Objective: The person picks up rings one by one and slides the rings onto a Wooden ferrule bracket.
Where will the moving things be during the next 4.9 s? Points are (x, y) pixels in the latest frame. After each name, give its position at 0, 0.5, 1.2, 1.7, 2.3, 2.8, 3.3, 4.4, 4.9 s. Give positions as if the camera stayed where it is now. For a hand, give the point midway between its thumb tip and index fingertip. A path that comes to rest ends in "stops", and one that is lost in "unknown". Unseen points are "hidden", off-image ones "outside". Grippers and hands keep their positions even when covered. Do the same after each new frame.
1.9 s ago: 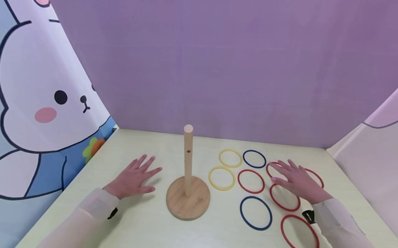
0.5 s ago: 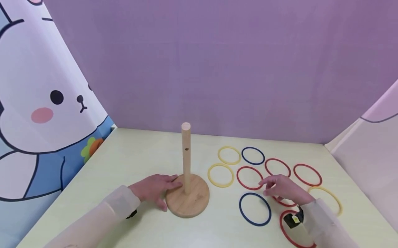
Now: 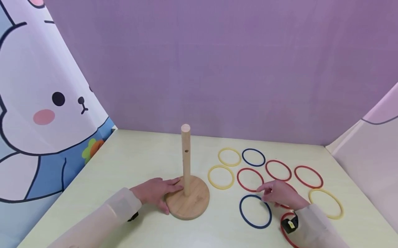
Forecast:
blue plastic ring: (256, 211) (256, 211) (255, 213) (255, 213) (254, 208) (246, 200) (243, 194) (240, 163) (235, 155)
right hand: (258, 198) (257, 200) (255, 202) (256, 203) (257, 199) (253, 193) (250, 187) (249, 157) (245, 147)

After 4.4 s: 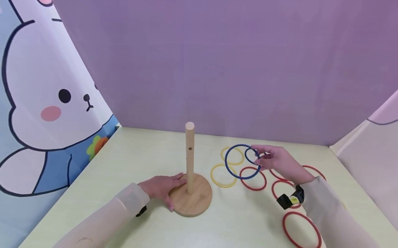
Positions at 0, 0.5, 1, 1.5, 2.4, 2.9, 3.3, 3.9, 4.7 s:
blue plastic ring: (243, 162) (238, 154) (231, 147) (225, 136) (203, 127) (194, 132) (192, 135) (191, 145) (193, 155)
right hand: (252, 155) (248, 146) (242, 138) (236, 127) (217, 117) (207, 121) (204, 125) (201, 135) (201, 145)

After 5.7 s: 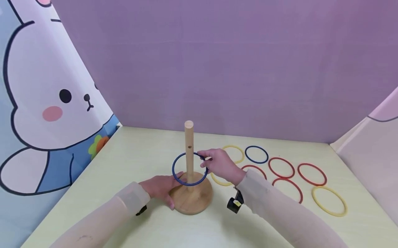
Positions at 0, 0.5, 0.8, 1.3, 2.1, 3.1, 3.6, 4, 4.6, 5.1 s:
blue plastic ring: (190, 169) (190, 177) (190, 180) (189, 184) (194, 192) stops
right hand: (198, 160) (197, 166) (197, 170) (196, 175) (200, 183) (202, 185) (201, 184) (198, 183) stops

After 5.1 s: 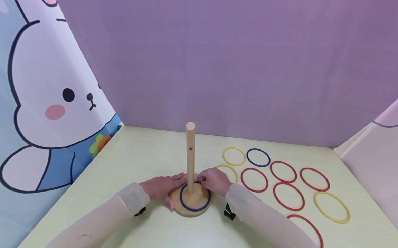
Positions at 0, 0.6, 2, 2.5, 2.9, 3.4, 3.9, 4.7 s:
red plastic ring: (289, 196) (289, 196) (289, 196) (289, 196) (289, 196) (289, 198) (286, 195) (282, 192)
right hand: (198, 183) (215, 182) (269, 181) (287, 184) (291, 188) stops

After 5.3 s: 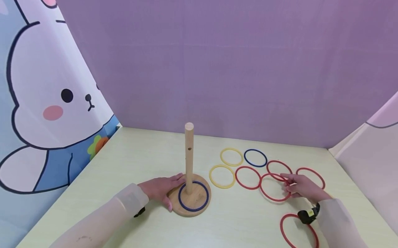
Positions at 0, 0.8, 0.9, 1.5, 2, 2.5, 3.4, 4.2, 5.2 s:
red plastic ring: (275, 187) (262, 188) (260, 187) (253, 175) (244, 164) (237, 152) (223, 136) (203, 137) (192, 145)
right hand: (283, 183) (268, 180) (266, 178) (259, 168) (252, 156) (248, 148) (236, 132) (218, 134) (206, 140)

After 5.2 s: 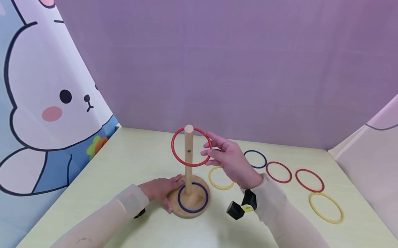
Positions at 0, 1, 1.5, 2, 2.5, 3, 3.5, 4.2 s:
red plastic ring: (192, 147) (192, 156) (190, 165) (190, 169) (191, 173) (191, 179) (194, 180) (193, 184)
right hand: (206, 141) (204, 150) (201, 159) (202, 164) (201, 168) (201, 172) (204, 174) (202, 177)

